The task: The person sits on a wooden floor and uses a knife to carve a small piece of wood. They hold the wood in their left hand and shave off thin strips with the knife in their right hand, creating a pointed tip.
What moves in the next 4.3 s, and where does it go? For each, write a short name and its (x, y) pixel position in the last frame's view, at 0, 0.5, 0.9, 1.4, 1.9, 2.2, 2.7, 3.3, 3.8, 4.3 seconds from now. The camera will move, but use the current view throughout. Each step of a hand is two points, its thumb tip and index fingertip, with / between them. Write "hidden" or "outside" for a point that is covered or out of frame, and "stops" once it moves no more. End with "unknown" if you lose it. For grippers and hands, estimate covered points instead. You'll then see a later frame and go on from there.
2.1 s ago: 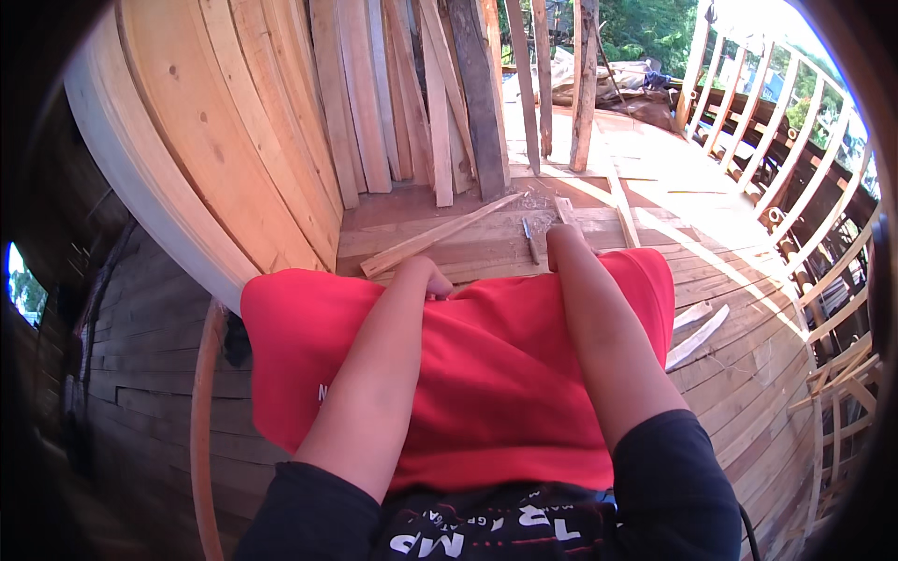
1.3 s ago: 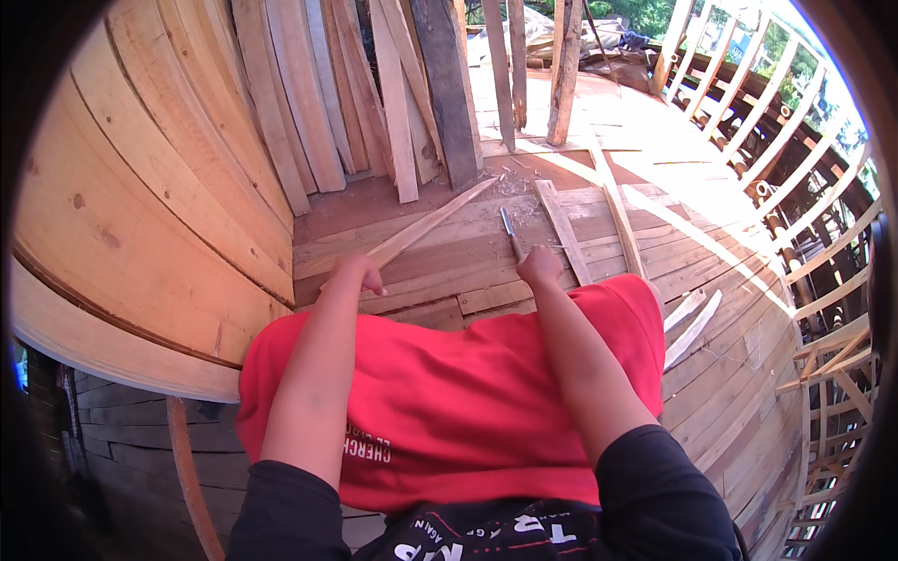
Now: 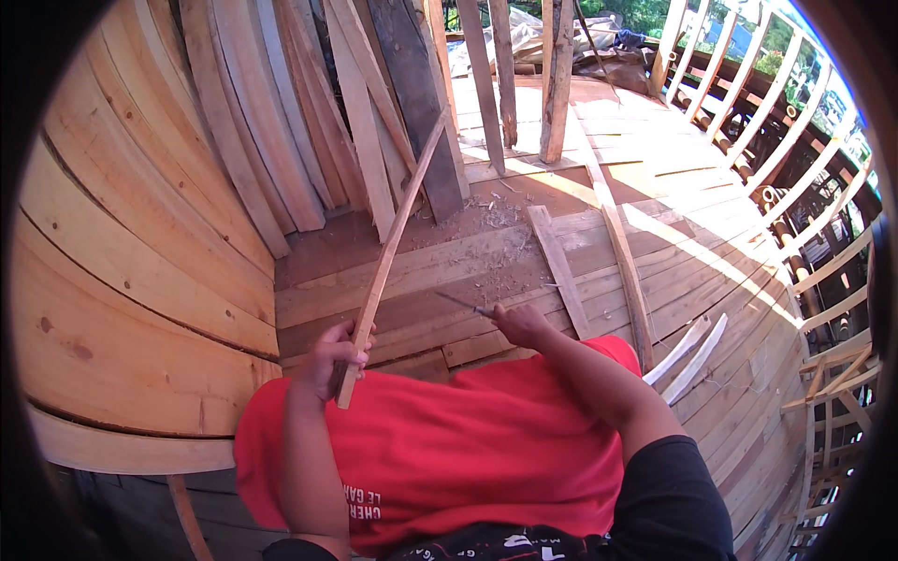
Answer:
tapered wooden slat: (389, 252) (362, 258) (360, 265) (389, 272) (405, 281) (424, 295) (438, 304) (436, 299) (431, 301) (428, 300)
knife: (476, 309) (497, 314) (422, 304) (471, 279) (518, 254) (481, 265) (427, 316) (457, 283) (445, 294) (430, 299)
left hand: (359, 355)/(372, 331) (358, 358)/(375, 335) (363, 357)/(375, 337) (385, 364)/(396, 344) (380, 338)/(408, 351) (395, 336)/(424, 359) (417, 339)/(437, 358) (413, 338)/(434, 351) (410, 337)/(433, 350) (404, 338)/(424, 352)
right hand: (500, 322)/(510, 314) (525, 326)/(531, 320) (457, 327)/(433, 301) (467, 279)/(454, 253) (526, 276)/(530, 260) (487, 288)/(496, 288) (458, 309)/(470, 332) (473, 283)/(479, 301) (467, 285)/(476, 306) (459, 290)/(470, 314)

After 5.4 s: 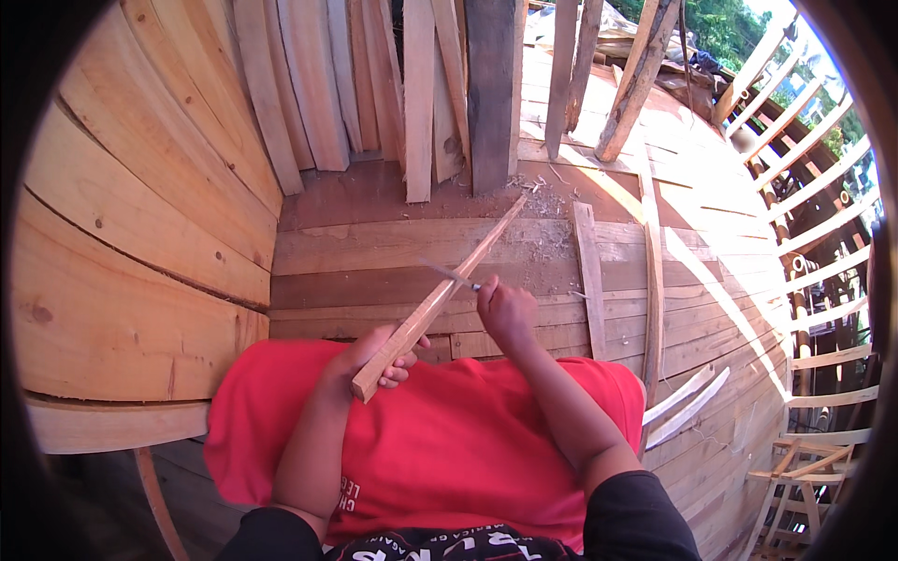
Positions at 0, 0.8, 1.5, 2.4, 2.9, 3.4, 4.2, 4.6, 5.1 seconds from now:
knife: (462, 280) (457, 280) (459, 275) (419, 301) (452, 276) (502, 259) (507, 256) (471, 274) (487, 263)
left hand: (403, 328)/(423, 347) (405, 325)/(417, 329) (403, 320)/(416, 332) (399, 314)/(417, 330) (401, 317)/(418, 332) (404, 314)/(421, 331) (411, 314)/(427, 331) stops
right hand: (483, 282)/(486, 306) (485, 280)/(486, 310) (485, 278)/(485, 305) (471, 286)/(475, 314) (478, 282)/(480, 308) (512, 265)/(511, 290) (521, 264)/(520, 287) (496, 270)/(496, 295) (509, 268)/(510, 288)

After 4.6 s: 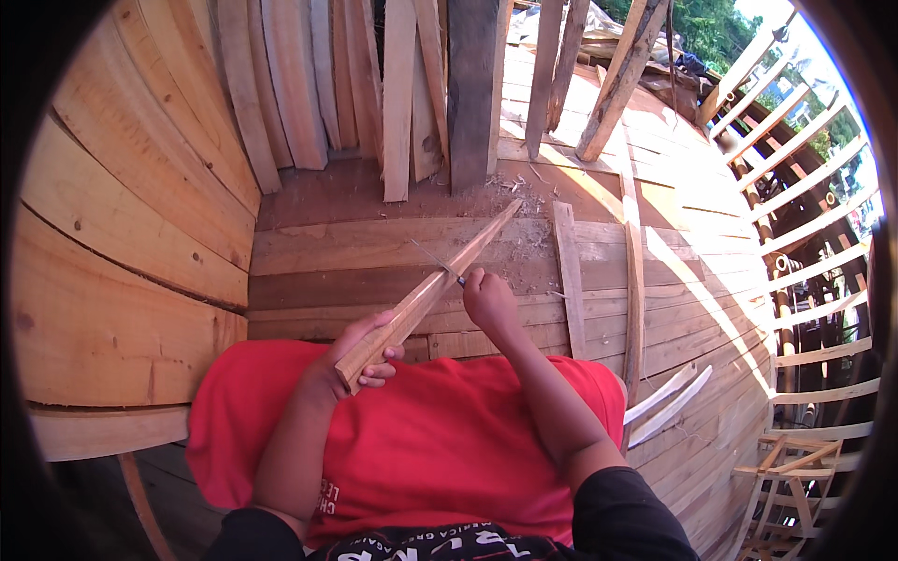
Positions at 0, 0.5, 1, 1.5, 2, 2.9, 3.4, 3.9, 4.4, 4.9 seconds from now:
tapered wooden slat: (427, 293) (433, 293) (425, 295) (424, 297) (423, 296) (433, 274) (420, 290) (411, 335) (396, 323) (375, 326)
knife: (450, 273) (467, 263) (445, 280) (423, 294) (427, 279) (500, 236) (478, 240) (442, 278) (414, 279) (424, 286)
left hand: (386, 314)/(405, 331) (394, 318)/(410, 335) (394, 321)/(407, 337) (389, 321)/(404, 337) (385, 321)/(404, 337) (305, 278)/(346, 259) (298, 336)/(328, 299) (229, 383)/(266, 383) (227, 360)/(262, 358) (213, 375)/(262, 372)
right hand: (475, 270)/(476, 294) (489, 268)/(490, 288) (474, 276)/(474, 300) (463, 283)/(465, 306) (465, 274)/(466, 296) (472, 251)/(481, 274) (463, 255)/(468, 289) (446, 295)/(449, 317) (439, 302)/(443, 325) (443, 306)/(446, 332)

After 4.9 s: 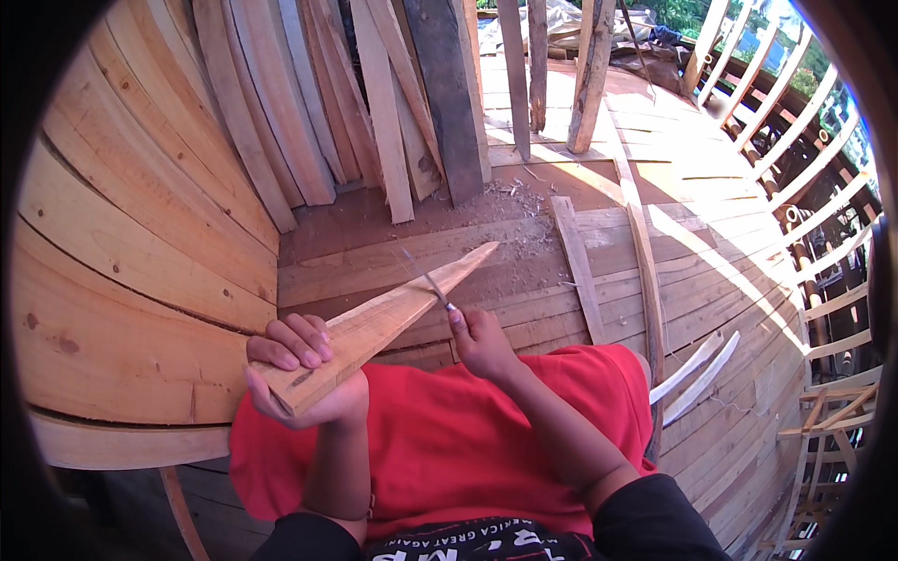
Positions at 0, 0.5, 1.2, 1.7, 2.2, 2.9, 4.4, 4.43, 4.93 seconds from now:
tapered wooden slat: (384, 316) (377, 299) (374, 308) (377, 304) (379, 297) (450, 290) (451, 271) (447, 271) (420, 276)
knife: (436, 289) (469, 272) (427, 276) (437, 282) (453, 274) (483, 262) (491, 248) (490, 247) (446, 260)
left hand: (245, 369)/(288, 365) (226, 355)/(279, 341) (229, 374)/(283, 351) (230, 373)/(285, 354) (241, 365)/(301, 325) (290, 377)/(356, 357) (333, 349)/(384, 341) (329, 348)/(380, 339) (287, 348)/(335, 332)
right hand: (456, 305)/(464, 330) (474, 281)/(483, 305) (459, 279)/(457, 320) (460, 289)/(460, 322) (474, 277)/(471, 306) (495, 269)/(488, 295) (503, 257)/(495, 284) (503, 256)/(496, 284) (469, 265)/(468, 305)

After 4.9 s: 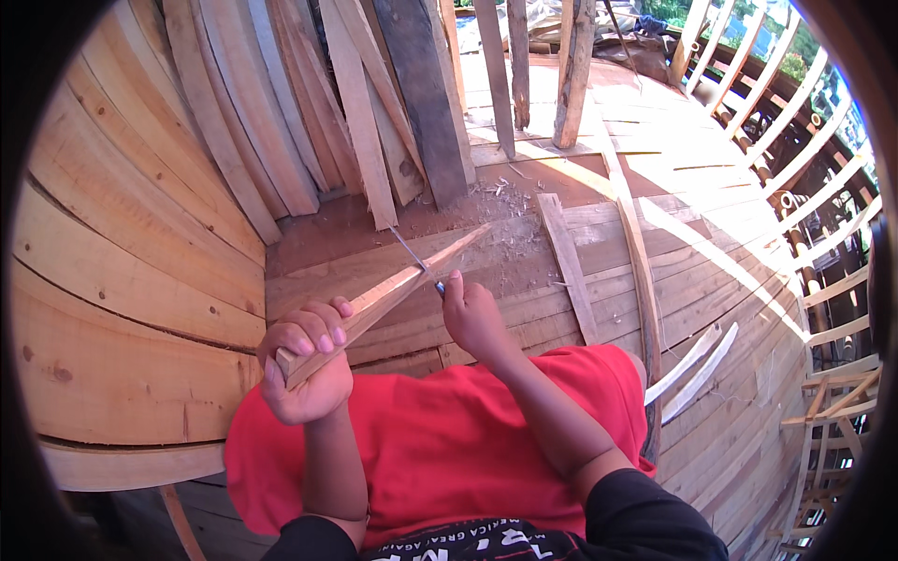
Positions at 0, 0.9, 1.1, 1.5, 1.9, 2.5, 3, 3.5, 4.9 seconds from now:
tapered wooden slat: (386, 295) (342, 321) (342, 317) (336, 315) (345, 314) (346, 321) (356, 330) (340, 326) (340, 330)
knife: (425, 269) (412, 278) (415, 277) (411, 272) (424, 273) (405, 282) (399, 289) (412, 287) (391, 294)
left hand: (258, 373)/(304, 356) (204, 416)/(238, 368) (200, 408)/(229, 359) (196, 402)/(225, 350) (211, 415)/(251, 374) (217, 414)/(262, 396) (231, 427)/(278, 408) (194, 383)/(243, 368) (200, 383)/(254, 381)
right hand: (448, 273)/(450, 314) (424, 288)/(438, 314) (430, 289)/(443, 318) (427, 287)/(442, 317) (436, 282)/(452, 312) (415, 296)/(446, 321) (423, 298)/(445, 325) (428, 299)/(452, 326) (406, 313)/(432, 340)

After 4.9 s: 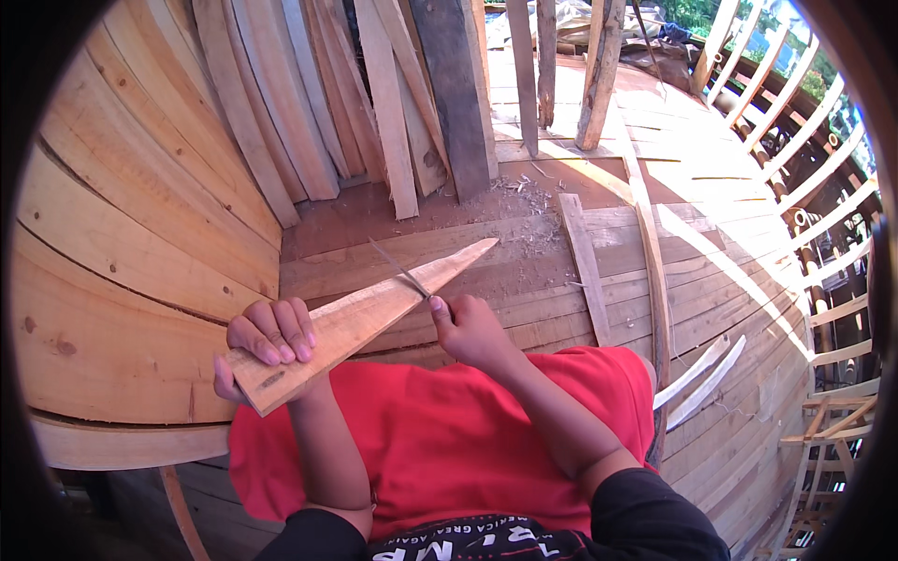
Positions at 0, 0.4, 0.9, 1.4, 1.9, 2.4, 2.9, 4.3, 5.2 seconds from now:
tapered wooden slat: (368, 313) (369, 310) (368, 313) (368, 317) (369, 321) (362, 319) (355, 317) (363, 338) (344, 330)
knife: (414, 282) (419, 281) (415, 286) (430, 283) (434, 279) (415, 301) (419, 296) (437, 286) (422, 297)
left hand: (215, 361)/(273, 361) (212, 354)/(269, 357) (212, 361)/(271, 358) (209, 367)/(278, 365) (211, 373)/(284, 368) (207, 367)/(279, 366) (205, 352)/(272, 355) (184, 380)/(259, 386) (172, 366)/(244, 380)
right hand: (429, 302)/(452, 330) (434, 299)/(456, 326) (430, 305)/(451, 333) (444, 294)/(460, 326) (450, 289)/(465, 320) (442, 296)/(449, 329) (460, 289)/(458, 322) (469, 290)/(464, 323) (456, 295)/(456, 322)

